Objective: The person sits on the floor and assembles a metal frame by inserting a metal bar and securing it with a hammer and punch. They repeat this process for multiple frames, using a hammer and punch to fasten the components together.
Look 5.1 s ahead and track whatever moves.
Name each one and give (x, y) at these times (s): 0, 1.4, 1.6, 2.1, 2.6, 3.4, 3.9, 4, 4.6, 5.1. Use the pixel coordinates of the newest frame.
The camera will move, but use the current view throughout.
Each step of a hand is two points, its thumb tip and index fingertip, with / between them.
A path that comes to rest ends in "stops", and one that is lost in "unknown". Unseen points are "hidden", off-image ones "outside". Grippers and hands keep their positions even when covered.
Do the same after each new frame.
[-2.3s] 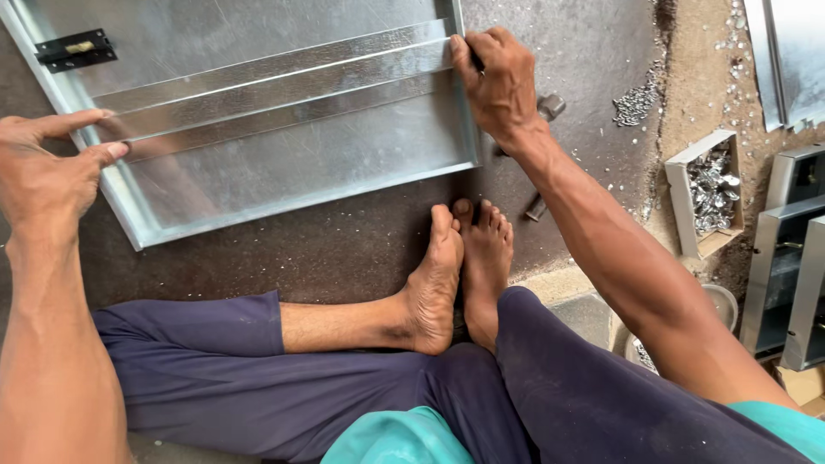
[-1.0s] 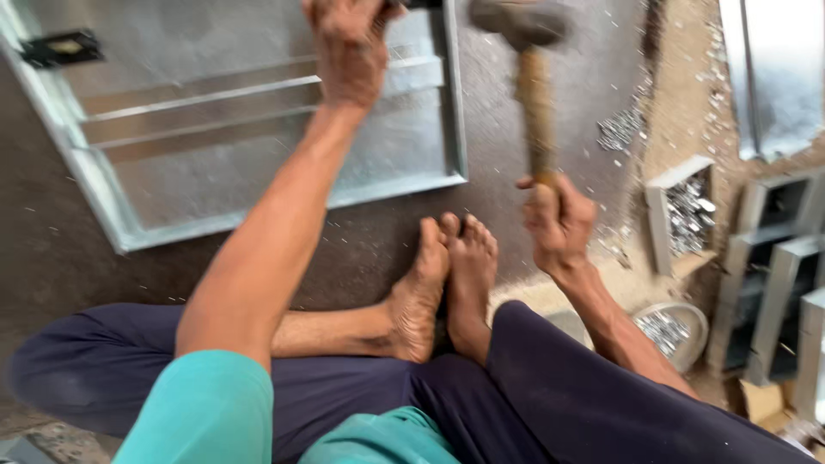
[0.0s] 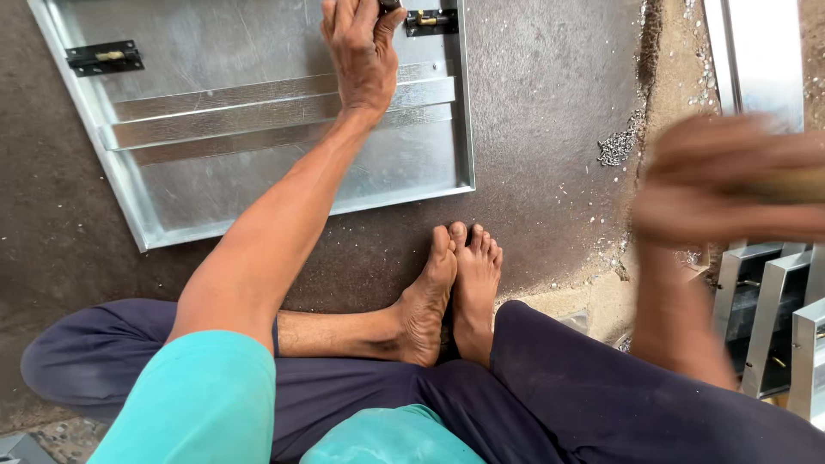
silver metal tray frame with latches: (264, 93) (244, 105) (257, 109) (333, 94) stops
shiny metal bar: (281, 113) (283, 112) (290, 116) (360, 101) stops
wooden-handled hammer: (780, 187) (554, 195) (554, 195) (554, 195) (625, 149) (573, 196) (548, 220) (565, 242) (597, 261) (597, 261)
steel punch: (388, 5) (80, 168) (78, 169) (60, 166) (462, 42) (450, 46) (414, 5) (387, 34) (323, 169) (329, 162)
small dark metal block: hidden (464, 82) (472, 125) hidden hidden hidden hidden hidden hidden hidden
left hand: (403, 3)/outside (121, 169)/(103, 141) (123, 170)/(102, 141) (151, 138)/(126, 111) (471, 52)/(469, 33) (475, 53)/(468, 28) (442, 8)/(417, 13) (413, 41)/(403, 36) (329, 177)/(317, 174) (340, 166)/(326, 167)
right hand: (666, 161)/(620, 166) (458, 85)/(470, 76) (459, 120)/(467, 117) (537, 192)/(560, 170) (573, 236)/(560, 226) (641, 199)/(604, 198) (525, 263)/(520, 263) (537, 276)/(549, 282) (607, 123)/(613, 127) (609, 100)/(615, 94)

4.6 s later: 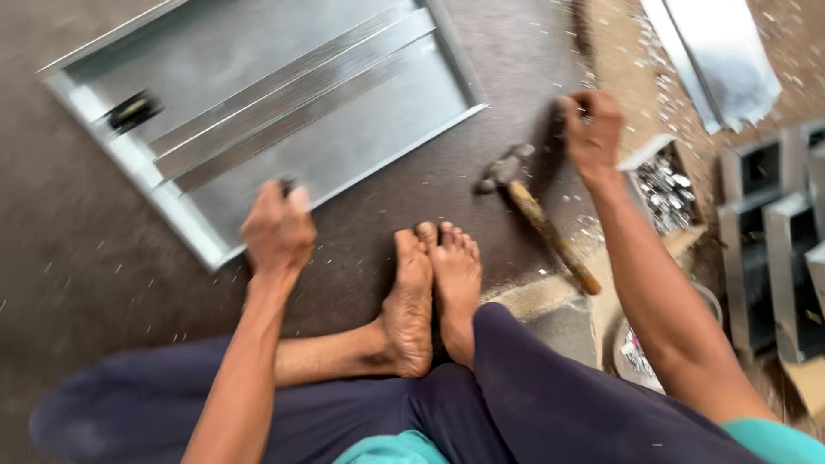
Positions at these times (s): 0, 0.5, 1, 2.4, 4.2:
silver metal tray frame with latches: (268, 101) (268, 101) (210, 105) (310, 112) (333, 45)
wooden-handled hammer: (539, 222) (539, 222) (539, 222) (401, 150) (525, 203)
steel punch: (287, 189) (293, 182) (188, 93) (321, 59) hidden
left hand: (293, 195)/(284, 195) (303, 183)/(292, 187) (274, 107)/(222, 102) (332, 72)/(320, 57) outside
right hand: (561, 98)/(569, 100) (557, 75)/(562, 68) (355, 108)/(352, 95) (453, 209)/(463, 227) (448, 86)/(436, 64)

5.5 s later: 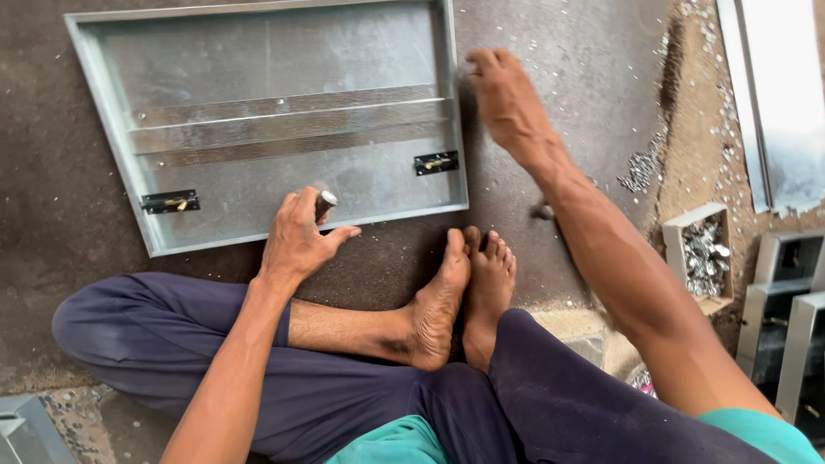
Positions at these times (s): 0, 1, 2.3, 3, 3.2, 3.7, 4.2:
silver metal tray frame with latches: (277, 129) (331, 105) stops
shiny metal bar: (290, 122) (349, 101) stops
wooden-handled hammer: (565, 247) (565, 247) (544, 147) (572, 240) (578, 261) stops
steel punch: (324, 204) (349, 192) (469, 85) (417, 50) (452, 197) (447, 165) (453, 167)
small dark metal block: (467, 85) (510, 138) hidden hidden hidden hidden hidden
left hand: (359, 233)/(327, 209) (382, 220)/(349, 190) (480, 91)/(478, 74) (442, 60)/(434, 55) (461, 216)/(446, 187) (453, 188)/(439, 166) (457, 190)/(445, 167)
right hand: (477, 74)/(466, 67) (497, 128)/(506, 124) (552, 206)/(542, 235) (578, 283)/(582, 290) (618, 219)/(619, 233) (629, 166)/(639, 162) (639, 135)/(633, 142)

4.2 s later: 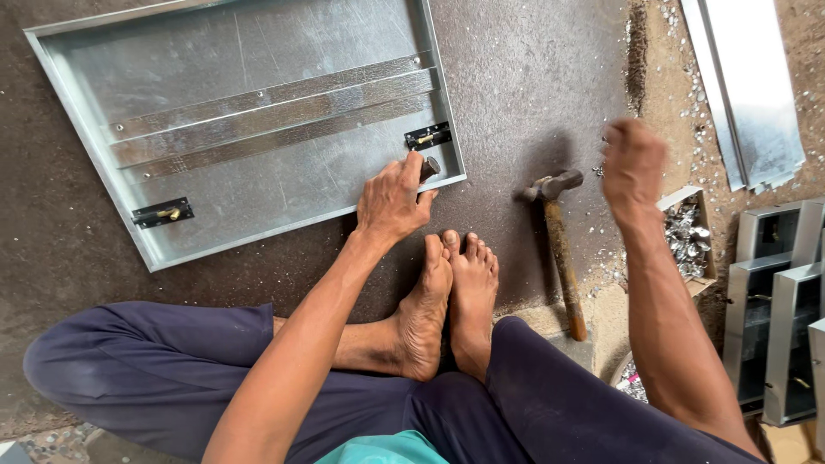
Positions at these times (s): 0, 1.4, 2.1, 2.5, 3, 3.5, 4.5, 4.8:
silver metal tray frame with latches: (258, 122) (258, 122) (258, 122) (258, 122) (258, 122) (340, 82) (353, 97) (353, 97)
shiny metal bar: (271, 116) (271, 116) (271, 116) (271, 116) (271, 116) (339, 71) (359, 84) (359, 84)
wooden-handled hammer: (561, 251) (597, 151) (528, 150) (491, 145) (546, 258) (546, 258) (544, 173) (445, 145)
steel punch: (427, 169) (447, 56) (460, 84) (415, 14) (287, 213) (334, 152) (367, 174) (324, 153)
left hand: (433, 192)/(419, 169) (451, 64)/(456, 46) (469, 89)/(471, 69) (436, 20)/outside (305, 208)/(292, 199) (344, 158)/(329, 165) (396, 188)/(364, 182) (349, 155)/(339, 156)
right hand: (612, 121)/(607, 129) (578, 234)/(557, 236) (543, 204)/(535, 222) (533, 212)/(529, 211) (604, 195)/(607, 200) (525, 178)/(523, 157) (551, 243)/(546, 245) (472, 200)/(486, 216)

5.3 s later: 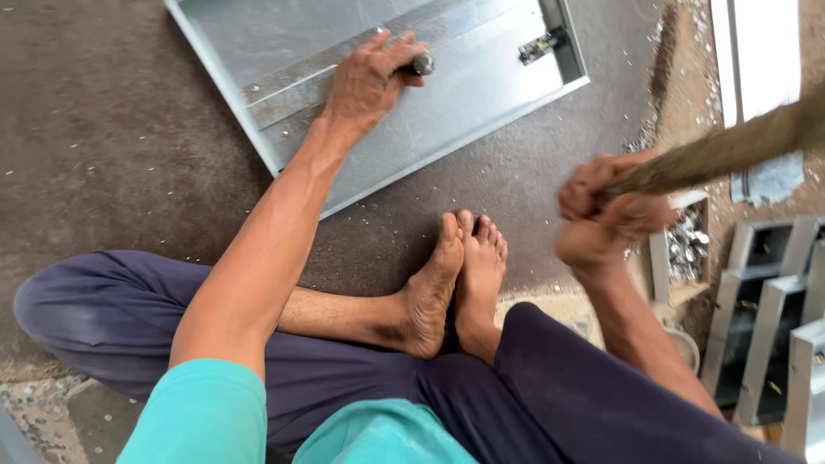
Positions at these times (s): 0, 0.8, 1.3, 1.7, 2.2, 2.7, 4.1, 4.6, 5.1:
silver metal tray frame with latches: (384, 64) (384, 64) (384, 64) (384, 64) (623, 136) outside hidden hidden hidden
shiny metal bar: (397, 49) (397, 49) (397, 49) (397, 49) (615, 140) outside hidden hidden hidden
wooden-handled hammer: (715, 155) (668, 135) (473, 123) (566, 210) (574, 205) stops
steel punch: (418, 66) outside outside (446, 158) (628, 243) hidden hidden hidden hidden
small dark metal block: hidden hidden hidden hidden hidden hidden outside (562, 63) (632, 66)
left hand: (422, 74)/(430, 51) outside outside (433, 160)/(435, 126) (627, 231)/(663, 215) (623, 253)/(651, 229) (303, 190)/(299, 162) unknown
right hand: (609, 197)/(572, 187) (552, 174)/(534, 169) (520, 176)/(516, 191) (569, 251)/(588, 248) (643, 232)/(627, 196) outside outside (541, 66)/(552, 39) outside

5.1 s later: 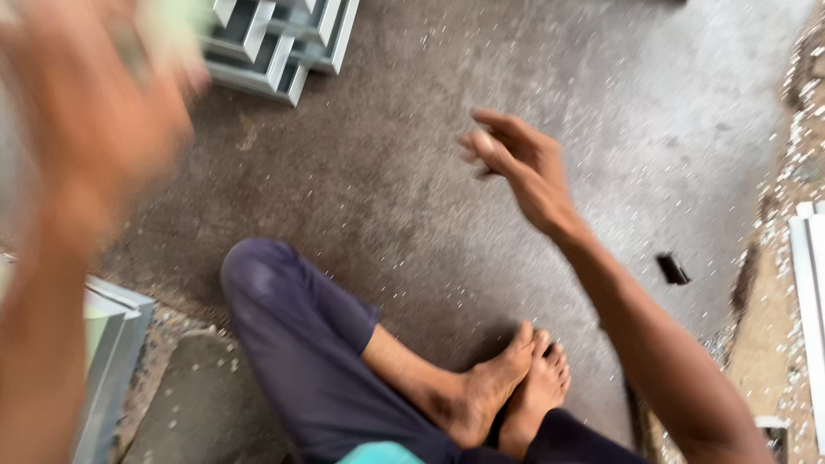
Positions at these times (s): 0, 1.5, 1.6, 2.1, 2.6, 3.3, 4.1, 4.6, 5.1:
green-edged metal tray frame: (168, 32) (480, 205) (480, 208) (498, 212) stops
wide shiny metal bar: hidden outside outside (653, 219) (484, 206) (495, 214) (495, 214) (497, 211) (430, 206)
left hand: (201, 65)/(154, 16) (478, 307)/(469, 297) (481, 309)/(470, 300) (615, 371)/(579, 365) (605, 377)/(583, 351) (597, 374)/(590, 326) (578, 358)/(600, 285) (384, 205)/(399, 159) (344, 204)/(355, 163)
right hand: (488, 146)/(483, 121) (807, 326)/outside (822, 326)/outside (576, 249)/(597, 211) (558, 242)/(565, 228) (607, 254)/(614, 252) (595, 276)/(619, 247) (581, 272)/(603, 232) (704, 355)/(709, 352)

